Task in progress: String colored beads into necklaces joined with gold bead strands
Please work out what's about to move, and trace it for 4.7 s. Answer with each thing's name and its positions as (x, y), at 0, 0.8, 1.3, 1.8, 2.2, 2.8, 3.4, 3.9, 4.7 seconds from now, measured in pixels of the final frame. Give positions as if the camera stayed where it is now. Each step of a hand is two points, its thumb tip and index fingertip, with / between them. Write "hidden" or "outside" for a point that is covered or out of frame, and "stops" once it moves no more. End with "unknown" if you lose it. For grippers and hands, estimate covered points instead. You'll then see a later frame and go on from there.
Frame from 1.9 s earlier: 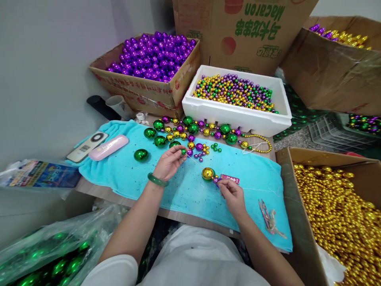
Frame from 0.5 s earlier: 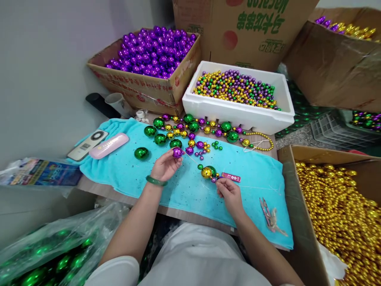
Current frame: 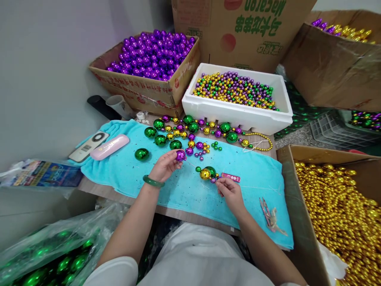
long beading needle with thread: (198, 168) (183, 166) (159, 159) (129, 181) (137, 194) (172, 185) (195, 170) (186, 171) (185, 172)
partly strung bead necklace: (213, 175) (213, 175) (213, 175) (202, 175) (201, 183) stops
medium gold bead: (205, 174) (189, 170) (188, 170) (186, 171) (191, 173) stops
small green bead: (198, 169) hidden hidden hidden hidden (189, 167) stops
medium purple bead: (181, 156) (180, 163) (177, 173) (176, 169) (185, 165) stops
small gold bead: hidden hidden hidden hidden hidden hidden (183, 143) (167, 150) (166, 155)
left hand: (178, 153)/(183, 151) (166, 147)/(170, 147) (142, 148)/(148, 148) (182, 172)/(183, 166) (190, 167)/(190, 159) (203, 151)/(204, 152) (182, 143)/(185, 140) (164, 149)/(169, 145) (163, 148)/(172, 153)
right hand: (216, 183)/(216, 185) (197, 181)/(196, 178) (175, 167)/(172, 167) (148, 185)/(142, 184) (156, 198)/(148, 200) (193, 202)/(189, 203) (206, 188)/(203, 188) (202, 185)/(201, 186) (199, 185)/(199, 187)

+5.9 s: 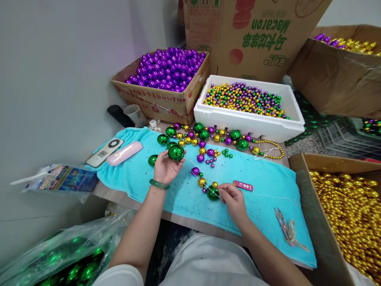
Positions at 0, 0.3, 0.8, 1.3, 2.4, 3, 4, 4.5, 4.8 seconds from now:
long beading needle with thread: (201, 180) (200, 177) (199, 181) (198, 180) (187, 192) (198, 180) (196, 173) (193, 173) (191, 174)
small gold bead: (215, 185) (213, 187) (209, 188) (207, 188) (197, 197) (209, 188) (207, 186) (205, 187) (199, 184)
large green bead: (176, 153) (177, 156) (183, 167) (180, 168) (185, 191) (197, 180) (197, 175) (195, 177) (190, 173)
small purple bead: hidden hidden hidden hidden hidden (204, 154) (177, 152) (172, 156) (180, 164)
left hand: (170, 150)/(180, 149) (171, 153)/(181, 152) (177, 165)/(186, 155) (173, 168)/(184, 156) (201, 164)/(205, 163) (205, 153)/(208, 152) (177, 153)/(175, 150) (176, 160)/(166, 145) (178, 160)/(179, 160)
right hand: (219, 189)/(218, 191) (217, 189)/(217, 192) (212, 191)/(212, 192) (210, 191)/(210, 192) (200, 198)/(200, 202) (212, 191)/(212, 193) (211, 189)/(211, 192) (207, 189)/(208, 191) (201, 185)/(203, 187)

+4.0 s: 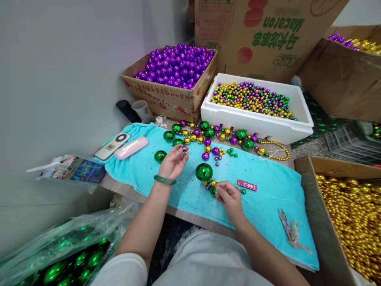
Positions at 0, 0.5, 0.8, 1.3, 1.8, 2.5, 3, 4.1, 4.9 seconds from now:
long beading needle with thread: (202, 171) (199, 171) (197, 171) (179, 158) (167, 149) (173, 149) (165, 144) hidden (158, 149)
partly strung bead necklace: (213, 189) (213, 189) (213, 189) (213, 189) (209, 189) (218, 187) (214, 183) (207, 180) (231, 173)
medium gold bead: hidden hidden hidden hidden hidden hidden (218, 184) (214, 182) (237, 175)
small green bead: hidden hidden hidden hidden hidden hidden (208, 176) (204, 180) (225, 172)
medium purple bead: hidden hidden hidden hidden hidden hidden (203, 174) (198, 178) (218, 172)
small gold bead: (213, 184) (210, 184) (205, 181) (189, 166) hidden hidden (196, 174) (192, 174) (210, 170)
large green bead: (204, 172) (201, 174) (196, 170) (179, 157) (188, 172) (189, 172) (189, 172) (183, 169) (201, 167)
small purple bead: (185, 149) (180, 153) (187, 161) (170, 152) hidden hidden (184, 170) (175, 165) (193, 166)
left hand: (184, 149)/(182, 147) (184, 157)/(175, 141) (186, 157)/(187, 157) (168, 148)/(169, 149) (161, 141)/(163, 142) (185, 160)/(181, 159) (182, 156)/(174, 155) unknown
right hand: (217, 187)/(216, 189) (212, 186)/(213, 189) (207, 182)/(208, 185) (193, 171)/(191, 169) (179, 160)/(177, 160) (190, 159)/(187, 159) (244, 193)/(241, 189) (273, 196)/(269, 197) (286, 185)/(283, 184)

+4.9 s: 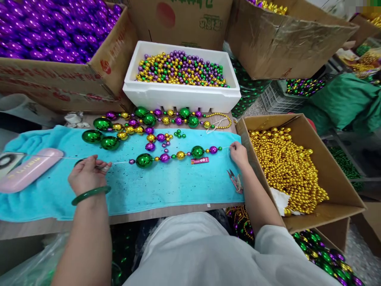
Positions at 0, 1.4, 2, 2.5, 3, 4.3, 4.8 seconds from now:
long beading needle with thread: (67, 159) (72, 164) (171, 151) (169, 144) hidden (160, 167) (160, 163)
medium gold bead: (180, 156) (178, 154) (166, 154) stops
medium purple bead: (165, 158) (166, 156) (160, 155) (154, 153) stops
small purple bead: (132, 162) (136, 159) hidden hidden hidden (150, 173) (150, 173)
medium gold bead: hidden (148, 138) (148, 138) (148, 138) (148, 138) (124, 147) (120, 147)
left hand: (97, 157)/(96, 157) (97, 154)/(102, 155) (151, 164)/(157, 164) (154, 160)/(156, 156) (152, 173)/(151, 153) (120, 145)/(124, 136) (115, 143)/(120, 138)
right hand: (231, 148)/(229, 148) (229, 145)/(230, 143) (151, 162)/(151, 163) (144, 173)/(149, 176) (224, 159)/(225, 166) (177, 176)/(176, 179) (178, 175)/(178, 178)

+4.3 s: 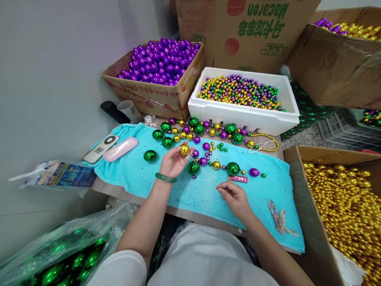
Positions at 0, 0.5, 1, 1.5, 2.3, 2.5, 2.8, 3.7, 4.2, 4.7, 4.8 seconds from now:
medium gold bead: (185, 150) (182, 150) (174, 149) (179, 155) (189, 163) (190, 162) (192, 163) (193, 163) (195, 163) (207, 169) (217, 175)
left hand: (181, 148)/(185, 141) (179, 146)/(183, 142) (169, 142)/(176, 142) (175, 152)/(180, 151) (190, 165)/(190, 156) (190, 165)/(191, 156) (193, 166)/(192, 156) (193, 167)/(194, 157) (195, 169)/(195, 157) (204, 175)/(207, 161) (203, 166)/(207, 155)
right hand: (219, 188)/(217, 191) (221, 187)/(219, 189) (230, 183)/(229, 183) (226, 188)/(225, 190) (223, 185)/(221, 189) (224, 185)/(222, 188) (224, 184)/(222, 187) (224, 183)/(222, 185) stops

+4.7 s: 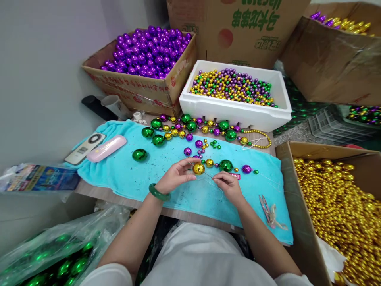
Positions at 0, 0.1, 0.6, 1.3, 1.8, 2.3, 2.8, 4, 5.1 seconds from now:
long beading needle with thread: (200, 170) (203, 168) (203, 173) (207, 164) (202, 165) (203, 165) (207, 165) (201, 164) (221, 159)
medium gold bead: (199, 168) (210, 174) (212, 181) (215, 174) (211, 176) (210, 174) (214, 172) (208, 173) (225, 168)
small green bead: hidden hidden hidden (193, 145) (188, 146) (205, 167) (209, 166) (203, 166) (222, 161)
medium purple bead: (188, 151) (188, 151) (188, 151) hidden hidden hidden (188, 149) (188, 150) (218, 153)
left hand: (195, 175)/(199, 160) (195, 166)/(199, 154) (223, 149)/(224, 152) (192, 144)/(192, 141) (186, 146)/(187, 142) (193, 158)/(193, 147) (192, 151)/(191, 146) (193, 150)/(187, 145) (204, 147)/(206, 142)
right hand: (215, 179)/(214, 181) (215, 179)/(214, 181) (218, 189)/(216, 192) (221, 183)/(219, 185) (217, 183)/(215, 187) (216, 181)/(214, 183) (219, 180)/(217, 181) (214, 179)/(212, 182) (227, 175)/(228, 175)

